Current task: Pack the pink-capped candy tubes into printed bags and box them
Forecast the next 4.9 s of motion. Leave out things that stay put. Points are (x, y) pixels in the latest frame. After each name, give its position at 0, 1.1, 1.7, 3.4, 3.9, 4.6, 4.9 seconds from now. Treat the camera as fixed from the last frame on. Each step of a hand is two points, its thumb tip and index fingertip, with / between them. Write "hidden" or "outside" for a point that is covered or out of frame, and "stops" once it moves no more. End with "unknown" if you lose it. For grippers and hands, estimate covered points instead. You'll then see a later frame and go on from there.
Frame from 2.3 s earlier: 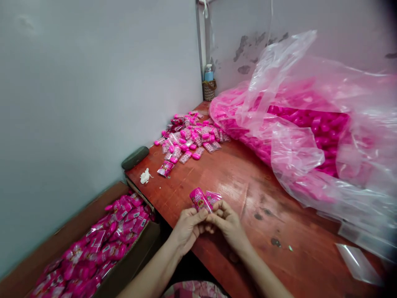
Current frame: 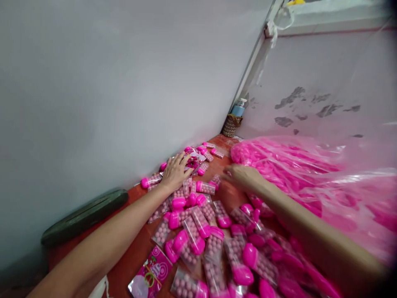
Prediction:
right hand: (221, 175)/(225, 175) (193, 146)/(194, 144) (211, 145)/(211, 139) unknown

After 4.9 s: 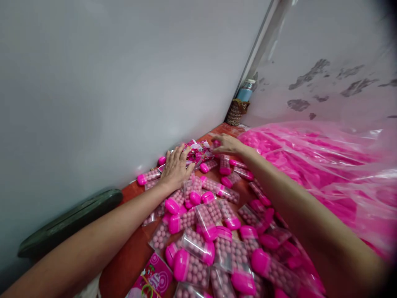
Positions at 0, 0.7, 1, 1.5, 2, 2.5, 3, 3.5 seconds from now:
pile of pink-capped candy tubes: (213, 228) (221, 238) (216, 238) (211, 235) (207, 238) (208, 239) (220, 247) (238, 271)
printed pink bag: (151, 278) (151, 278) (151, 278) (151, 278) (151, 278) (151, 278) (151, 278) (138, 278)
left hand: (193, 164)/(190, 148) (191, 162)/(190, 147) (178, 155)/(182, 141) (161, 185)/(167, 166) (168, 195)/(177, 189) (146, 183)/(152, 179) (168, 195)/(161, 188) (198, 227)/(190, 201)
right hand: (210, 152)/(209, 143) (226, 191)/(223, 187) (197, 190)/(194, 187) (192, 169)/(182, 161) (167, 159)/(174, 158) (174, 154)/(176, 144) (198, 194)/(187, 185) (222, 195)/(220, 195)

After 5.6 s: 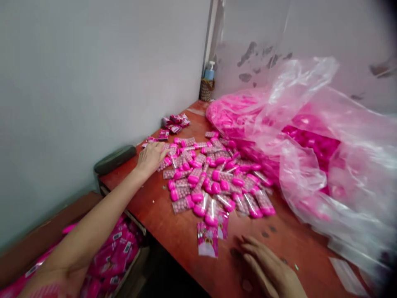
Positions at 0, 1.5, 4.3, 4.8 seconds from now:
printed pink bag: (208, 239) (208, 239) hidden (197, 262)
left hand: (169, 151)/(167, 146) (133, 190)/(134, 185) unknown
right hand: (251, 270)/(242, 253) outside/(237, 286) unknown

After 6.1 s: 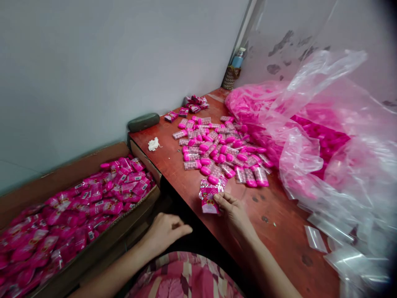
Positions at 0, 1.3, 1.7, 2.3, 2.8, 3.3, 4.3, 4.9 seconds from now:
printed pink bag: (210, 198) (200, 185) (210, 185) (220, 186) (222, 184) (219, 184) (213, 186) (213, 187)
pink-capped candy tube: (215, 175) (223, 203) (220, 207) (224, 206) (228, 207) (226, 204) (221, 207) (222, 208)
right hand: (215, 195)/(215, 202) (228, 199)/(222, 199) (224, 206)/(219, 203) (227, 207)/(222, 203) (232, 206)/(227, 203) (232, 212)/(232, 204) (226, 218)/(227, 212) (228, 219)/(228, 214)

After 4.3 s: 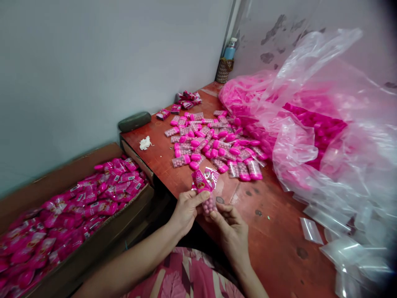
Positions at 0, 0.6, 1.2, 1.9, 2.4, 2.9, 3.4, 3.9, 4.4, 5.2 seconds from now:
printed pink bag: (201, 182) (201, 183) (200, 187) (203, 193) hidden hidden hidden hidden hidden hidden
printed pink bag: hidden hidden hidden hidden (201, 187) (204, 187) (213, 196) (206, 184) (216, 182) (218, 183)
pink-capped candy tube: (254, 170) (254, 170) (254, 170) (254, 170) (254, 170) (254, 170) (254, 170) (260, 181) (227, 205) (228, 204)
left hand: (209, 193)/(210, 199) (208, 194)/(210, 198) (206, 196)/(210, 201) (212, 203)/(212, 208) (159, 186)/(165, 173) (204, 193)/(208, 185) (215, 194)/(213, 199) (206, 178)/(206, 181) (215, 177)/(215, 181) (216, 177)/(216, 181)
right hand: (213, 214)/(216, 208) (215, 215)/(216, 209) (213, 218)/(214, 211) (213, 213)/(214, 208) (214, 206)/(215, 202) (216, 200)/(216, 193) (232, 186)/(229, 179) (258, 181)/(251, 176) (224, 204)/(219, 207) (226, 203)/(221, 207)

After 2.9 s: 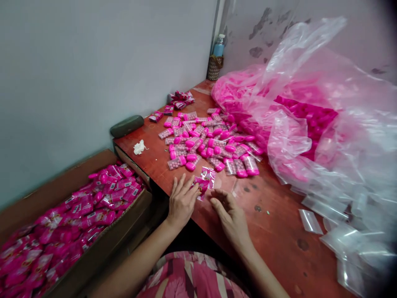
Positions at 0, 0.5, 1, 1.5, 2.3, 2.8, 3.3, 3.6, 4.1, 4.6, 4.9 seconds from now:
printed pink bag: (200, 188) (210, 197) (202, 185) (212, 182) (214, 182) (215, 184) (224, 184) (225, 186) (218, 187) hidden hidden
pink-capped candy tube: (250, 165) (250, 165) (256, 177) (225, 205) (226, 203) (227, 202) (225, 203) (226, 205) (223, 197) hidden hidden
left hand: (201, 194)/(204, 186) (211, 195)/(211, 199) (202, 179)/(202, 182) (211, 177)/(211, 181) (211, 177)/(212, 181) (213, 177)/(213, 182) (228, 189)/(226, 193) (230, 196)/(228, 205) (225, 195)/(225, 199) (161, 186)/(165, 172) (200, 194)/(203, 186)
right hand: (213, 200)/(213, 193) (228, 184)/(225, 178) (254, 176)/(247, 172) (221, 204)/(217, 207) (224, 202)/(219, 207) (224, 202)/(219, 205) (223, 202)/(219, 207) (224, 203)/(220, 212) (225, 206)/(224, 202) (220, 203)/(220, 204) (219, 204)/(216, 206)

